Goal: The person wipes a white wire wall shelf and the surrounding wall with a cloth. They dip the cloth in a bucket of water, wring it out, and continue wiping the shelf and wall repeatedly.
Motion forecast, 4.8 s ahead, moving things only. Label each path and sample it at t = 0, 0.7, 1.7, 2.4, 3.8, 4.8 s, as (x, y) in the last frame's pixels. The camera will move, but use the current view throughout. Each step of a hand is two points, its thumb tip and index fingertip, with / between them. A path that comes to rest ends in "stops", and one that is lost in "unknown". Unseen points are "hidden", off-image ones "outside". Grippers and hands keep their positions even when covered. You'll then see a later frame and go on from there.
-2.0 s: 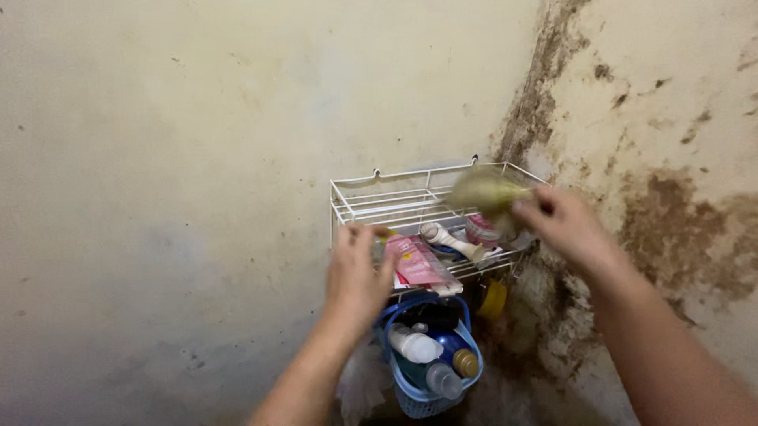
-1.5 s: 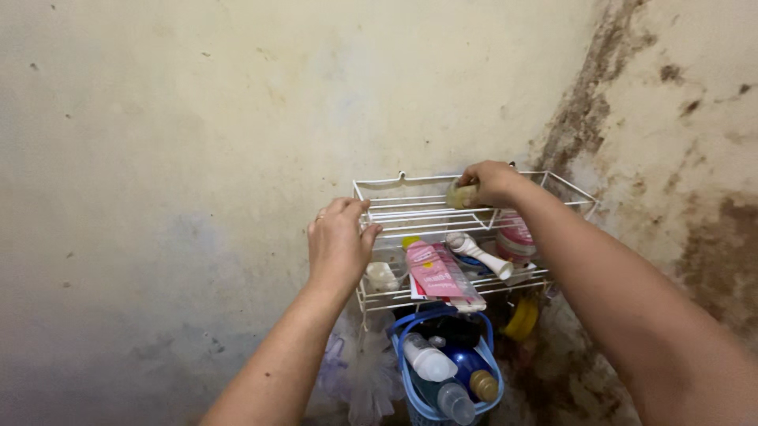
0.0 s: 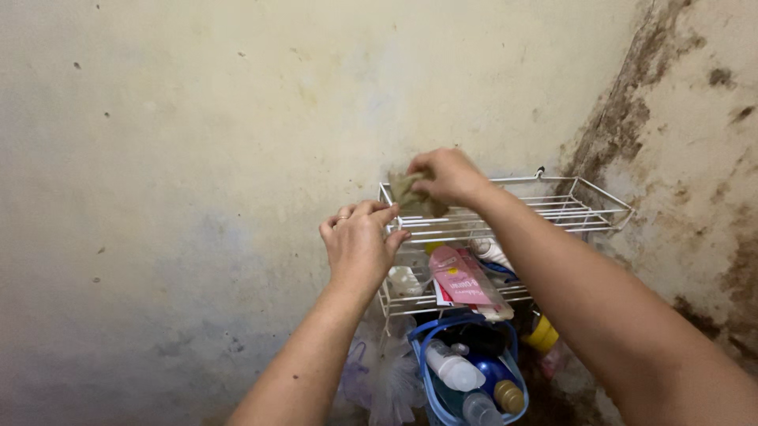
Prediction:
yellow-green cleaning cloth: (413, 195) (494, 210) (527, 211) (499, 209) (597, 149) (575, 176)
right hand: (410, 191)/(405, 177) (512, 220)/(508, 202) (533, 218)/(520, 200) (517, 221)/(497, 200) (611, 156)/(610, 141) (590, 162)/(593, 159)

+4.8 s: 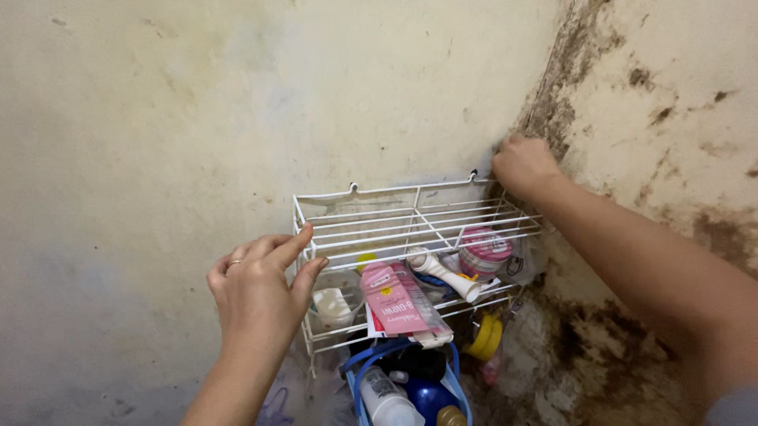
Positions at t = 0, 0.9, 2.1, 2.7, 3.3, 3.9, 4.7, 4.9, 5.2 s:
yellow-green cleaning cloth: (496, 187) (496, 187) hidden (427, 206) (450, 208) (499, 203) (415, 217) (416, 205) (454, 207)
right hand: (508, 173)/(511, 171) (505, 180)/(506, 178) (497, 194)/(498, 189) (425, 210)/(426, 203) (455, 210)/(453, 205) (501, 208)/(499, 204) (414, 215)/(410, 206) (423, 213)/(417, 206) (460, 207)/(457, 203)

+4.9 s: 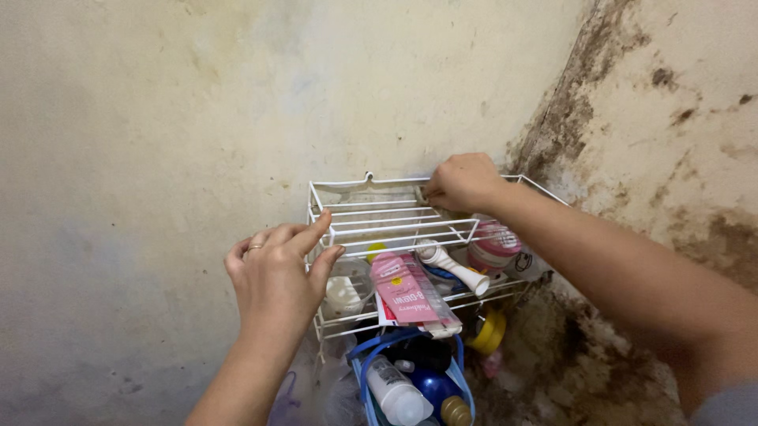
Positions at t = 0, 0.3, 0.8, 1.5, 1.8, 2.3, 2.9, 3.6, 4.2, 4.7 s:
yellow-green cleaning cloth: (426, 198) (464, 201) (453, 208) (426, 195) (489, 194) (398, 194) (351, 203) (351, 221) (401, 224) (524, 211)
left hand: (338, 256)/(327, 222) (341, 255)/(330, 221) (336, 257)/(325, 222) (336, 256)/(327, 222) (335, 257)/(324, 220) (333, 256)/(322, 221) (335, 258)/(324, 225) (341, 255)/(317, 254) (332, 254)/(314, 256) (330, 254)/(311, 256)
right hand: (433, 205)/(427, 198) (469, 202)/(467, 198) (454, 211)/(443, 206) (420, 190)/(420, 186) (486, 186)/(486, 178) (393, 194)/(393, 185) (348, 189)/(344, 181) (350, 214)/(337, 210) (408, 233)/(405, 217) (527, 219)/(523, 204)

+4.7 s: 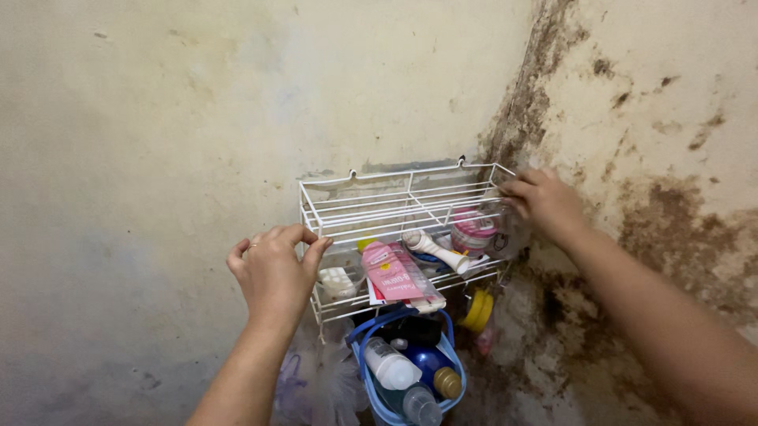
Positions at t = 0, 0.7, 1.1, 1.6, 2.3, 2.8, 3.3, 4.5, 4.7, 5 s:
yellow-green cleaning cloth: (503, 198) (517, 208) (461, 223) (509, 225) (414, 231) (334, 241) (357, 215) (378, 215) (419, 211) (363, 195)
left hand: (327, 244)/(311, 247) (327, 245)/(312, 249) (329, 246)/(312, 248) (329, 245)/(310, 249) (324, 251)/(311, 252) (307, 259)/(304, 243) (314, 243)/(305, 241) stops
right hand: (507, 204)/(502, 191) (522, 215)/(527, 205) (465, 230)/(463, 220) (513, 221)/(515, 209) (422, 236)/(425, 223) (336, 250)/(332, 237) (330, 206)/(322, 207) (373, 214)/(367, 210) (416, 210)/(408, 206) (353, 189)/(347, 181)

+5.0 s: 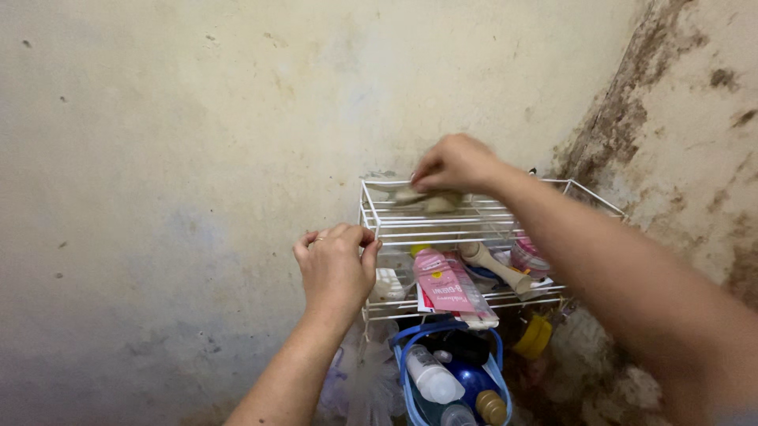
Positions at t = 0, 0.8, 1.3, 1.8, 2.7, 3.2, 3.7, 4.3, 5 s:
yellow-green cleaning cloth: (431, 198) (387, 212) (388, 218) (395, 214) (409, 218) (478, 221) (453, 178) (417, 212) (503, 208)
right hand: (421, 191)/(416, 182) (378, 203)/(377, 197) (384, 190)/(386, 185) (375, 197)/(376, 191) (387, 213)/(383, 203) (462, 214)/(460, 207) (448, 170)/(449, 162) (417, 205)/(422, 202) (495, 202)/(487, 198)

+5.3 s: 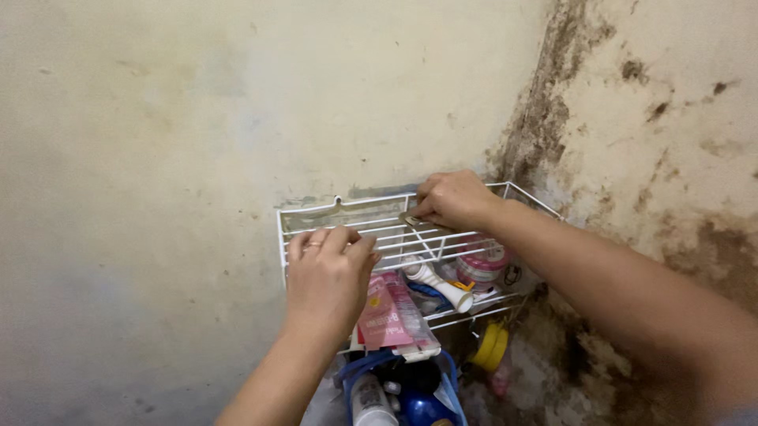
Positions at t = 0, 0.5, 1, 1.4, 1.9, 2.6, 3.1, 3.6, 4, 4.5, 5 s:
yellow-green cleaning cloth: (422, 221) (488, 216) (443, 221) (401, 226) (450, 216) (476, 216) (498, 212) (503, 169) (496, 213) (437, 217) (411, 233)
left hand: (375, 258)/(372, 241) (374, 254)/(368, 258) (375, 258)/(368, 260) (376, 257)/(370, 258) stops
right hand: (425, 221)/(413, 217) (482, 209)/(478, 207) (385, 229)/(383, 225) (412, 229)/(395, 229) (446, 215)/(430, 212) (463, 208)/(459, 205) (502, 209)/(514, 205) (513, 170)/(519, 164) (499, 207)/(508, 204) (433, 218)/(441, 221) (430, 238)/(419, 234)

